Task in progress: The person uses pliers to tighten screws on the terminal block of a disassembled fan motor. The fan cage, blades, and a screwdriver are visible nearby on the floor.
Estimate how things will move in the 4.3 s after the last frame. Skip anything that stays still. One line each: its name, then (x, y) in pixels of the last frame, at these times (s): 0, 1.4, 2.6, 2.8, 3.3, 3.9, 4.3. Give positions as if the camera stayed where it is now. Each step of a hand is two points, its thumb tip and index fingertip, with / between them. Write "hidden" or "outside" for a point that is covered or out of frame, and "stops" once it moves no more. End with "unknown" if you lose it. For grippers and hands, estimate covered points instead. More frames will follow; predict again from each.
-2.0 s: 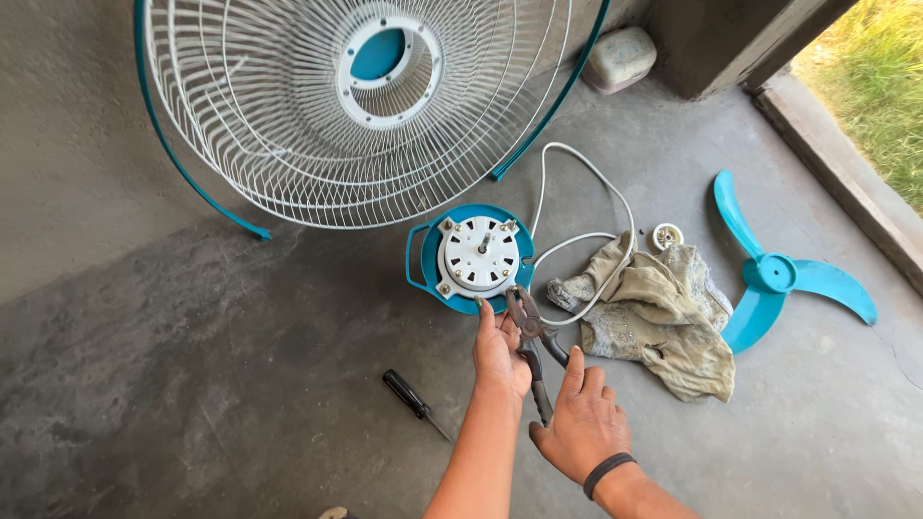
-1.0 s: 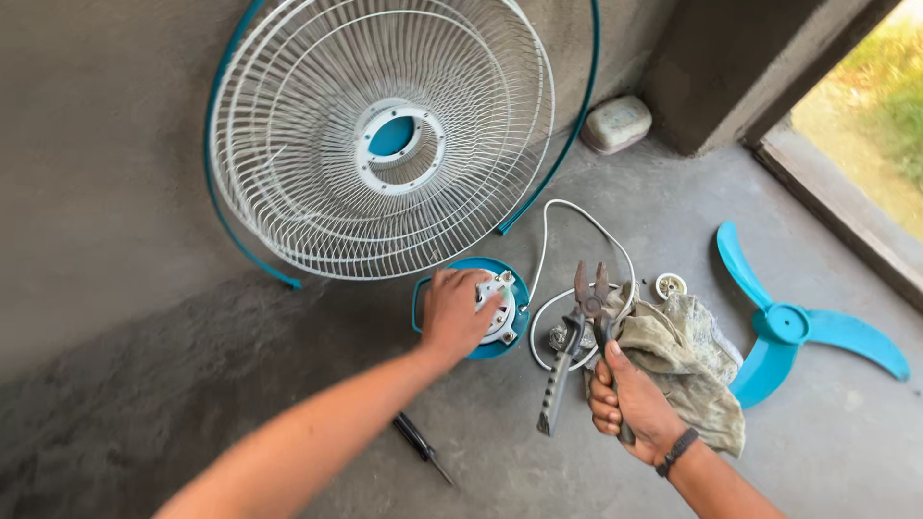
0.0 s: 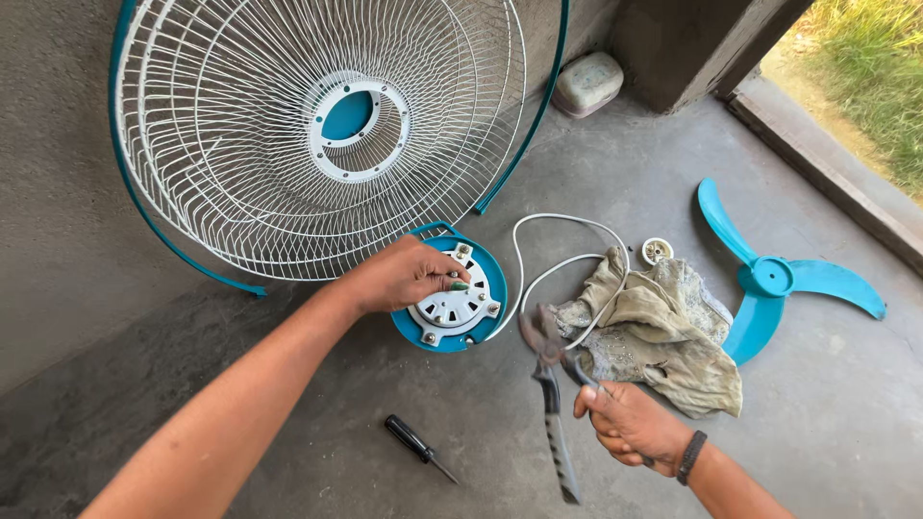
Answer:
metal pliers with dark handles: (555, 360) (528, 366) (523, 356) (526, 357) (518, 361) (520, 359) (502, 328)
left hand: (457, 287)/(470, 278) (522, 378)/(525, 374) (524, 366)/(527, 368) (531, 362)/(535, 365) (455, 338)/(471, 338) (462, 342)/(475, 335) (468, 342)/(480, 339)
right hand: (584, 385)/(584, 415) (551, 373)/(559, 399) (544, 424)/(563, 345) (566, 427)/(558, 332) (556, 429)/(556, 345) (572, 430)/(555, 335) (550, 312)/(514, 290)

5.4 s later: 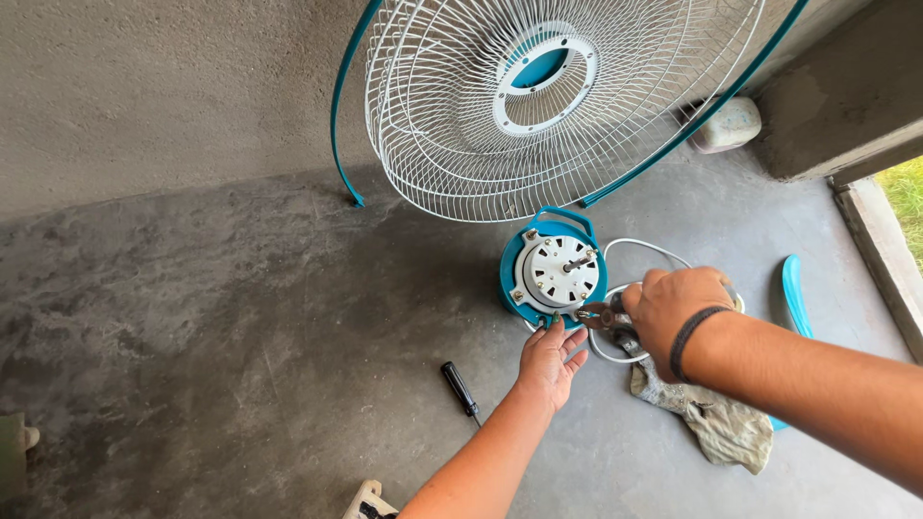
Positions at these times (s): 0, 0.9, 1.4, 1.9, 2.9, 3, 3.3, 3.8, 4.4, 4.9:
metal pliers with dark handles: (613, 319) (637, 326) (620, 316) (607, 313) (636, 317) (637, 317) (641, 316) (622, 313) stops
right hand: (672, 354)/(651, 304) (702, 382)/(684, 314) (687, 325)/(652, 281) (678, 342)/(638, 287) (661, 379)/(677, 316) (676, 381)/(683, 310) (679, 380)/(680, 305) (690, 329)/(656, 287) (678, 325)/(646, 279) (653, 334)/(648, 287)

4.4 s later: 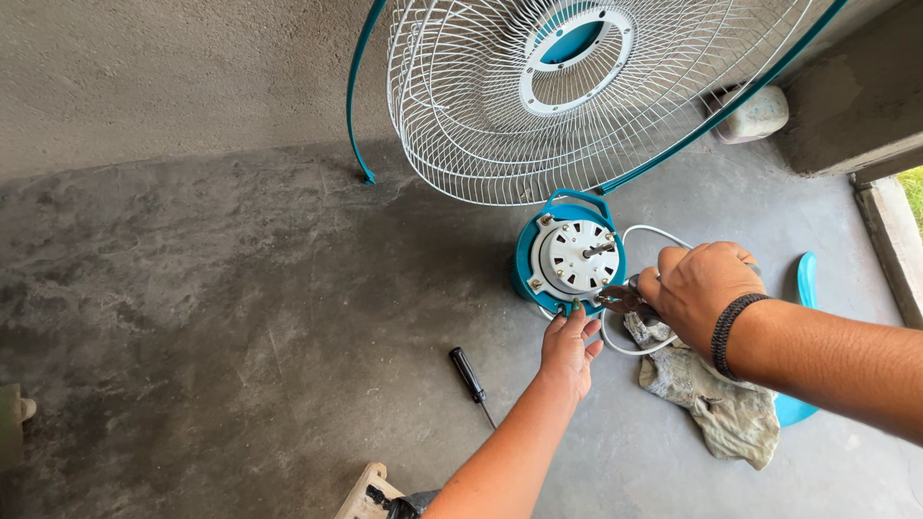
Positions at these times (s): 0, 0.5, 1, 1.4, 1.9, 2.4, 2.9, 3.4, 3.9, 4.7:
metal pliers with dark handles: (632, 300) (638, 303) (636, 301) (634, 302) (635, 300) (629, 299) (644, 305) (644, 312) (666, 356) (690, 354)
left hand: (579, 305)/(582, 306) (580, 304)/(588, 302) (578, 304)/(587, 304) (578, 306)/(590, 305) (577, 305)/(585, 305) (579, 304)/(586, 303) (578, 305)/(582, 305) (572, 299)/(574, 301) (574, 297)/(555, 268) (598, 247)/(585, 246)
right hand: (700, 318)/(668, 269) (673, 326)/(669, 277) (698, 346)/(662, 279) (699, 321)/(664, 274) (687, 309)/(668, 278) (692, 328)/(665, 292) (671, 350)/(678, 307) (655, 354)/(679, 320) (684, 399)/(675, 367) (694, 385)/(681, 373)

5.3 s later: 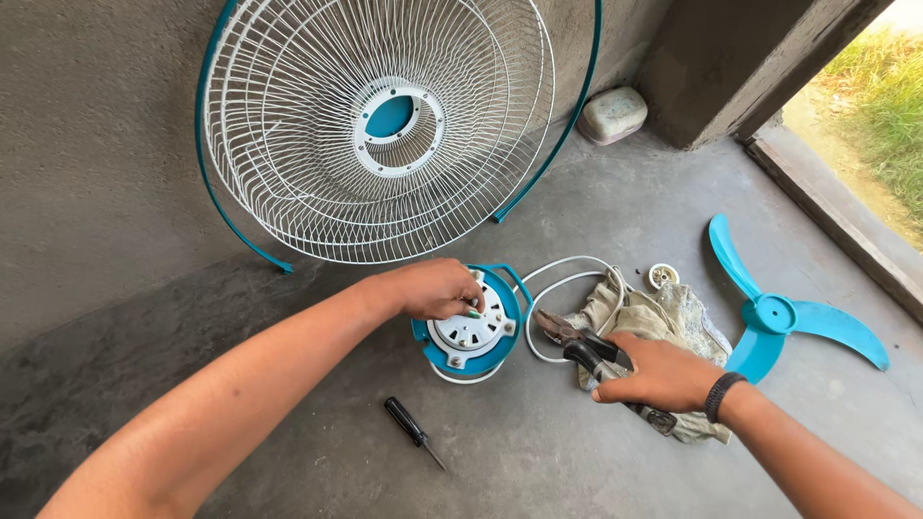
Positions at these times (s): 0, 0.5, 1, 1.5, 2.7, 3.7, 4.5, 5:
metal pliers with dark handles: (588, 349) (573, 342) (556, 347) (545, 344) (529, 332) (521, 335) (509, 330) (489, 332)
left hand: (467, 312)/(479, 310) (465, 299)/(480, 295) (468, 286)/(477, 269) (462, 346)/(472, 350) (482, 358)/(498, 343) (525, 352)/(532, 346) (518, 344)/(524, 342) (485, 342)/(499, 340)
right hand: (599, 394)/(606, 343) (595, 396)/(598, 326) (581, 404)/(586, 332) (585, 402)/(570, 324) (568, 332)/(551, 307) (563, 376)/(529, 311) (542, 331)/(513, 298) (544, 325)/(505, 294)

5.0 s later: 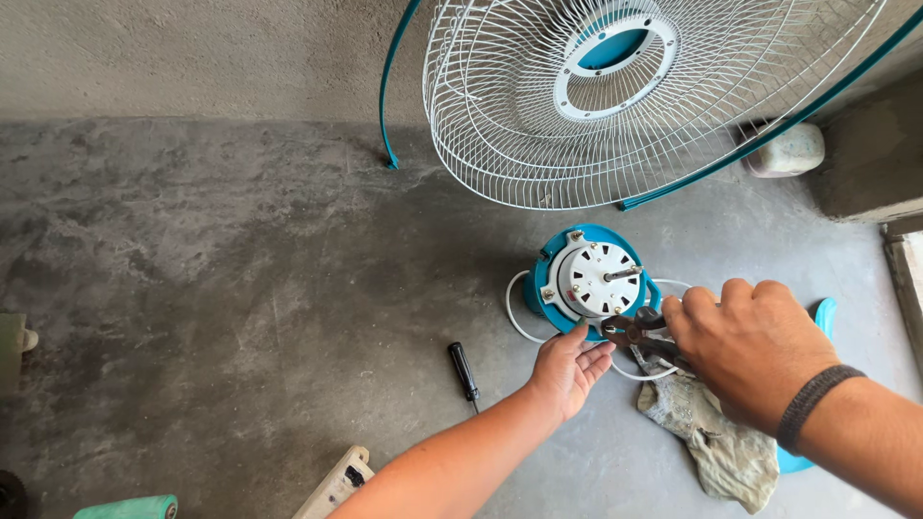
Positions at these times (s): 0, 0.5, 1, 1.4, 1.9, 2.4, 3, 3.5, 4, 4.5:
metal pliers with dark handles: (646, 334) (674, 327) (692, 348) (677, 357) (663, 361) (675, 349) (667, 353) (664, 345) (683, 334) (720, 330)
white fan motor in teal housing with cord: (594, 281) (590, 282) (595, 282) (604, 283) (598, 284) (598, 284) (598, 284) (598, 284) (598, 284) (618, 292)
left hand: (582, 326)/(591, 329) (582, 323)/(590, 328) (581, 323)/(590, 328) (590, 319)/(608, 323) (601, 330)/(616, 331) (656, 349)/(672, 355) (646, 346)/(676, 363) (642, 339)/(679, 346) (638, 315)/(664, 329) (620, 344)/(630, 283)
right hand: (727, 358)/(686, 304) (694, 352)/(742, 355) (755, 359)/(758, 330) (724, 369)/(759, 348) (684, 411)/(745, 344) (733, 349)/(747, 343) (735, 366)/(733, 350) (719, 363)/(723, 348) (734, 413)/(757, 268) (700, 377)/(732, 279)

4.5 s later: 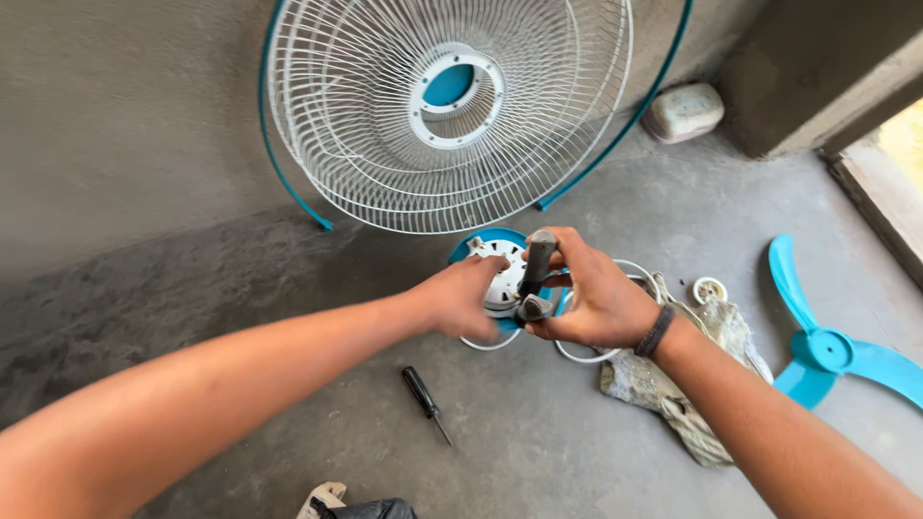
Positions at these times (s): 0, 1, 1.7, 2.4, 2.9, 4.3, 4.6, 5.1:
metal pliers with dark handles: (535, 283) (596, 365) (576, 340) (571, 329) (562, 335) (560, 342) (561, 342) (572, 292)
left hand: (498, 321)/(504, 266) (575, 396)/(554, 343) (580, 348)/(583, 343) (576, 334)/(580, 328) (475, 324)/(500, 319) (487, 316)/(510, 313) stops
right hand: (531, 328)/(532, 237) (623, 370)/(626, 386) (602, 340)/(599, 346) (599, 389)/(599, 302) (608, 401)/(591, 314) (598, 422)/(600, 343) (608, 414)/(594, 327) (654, 314)/(583, 266)

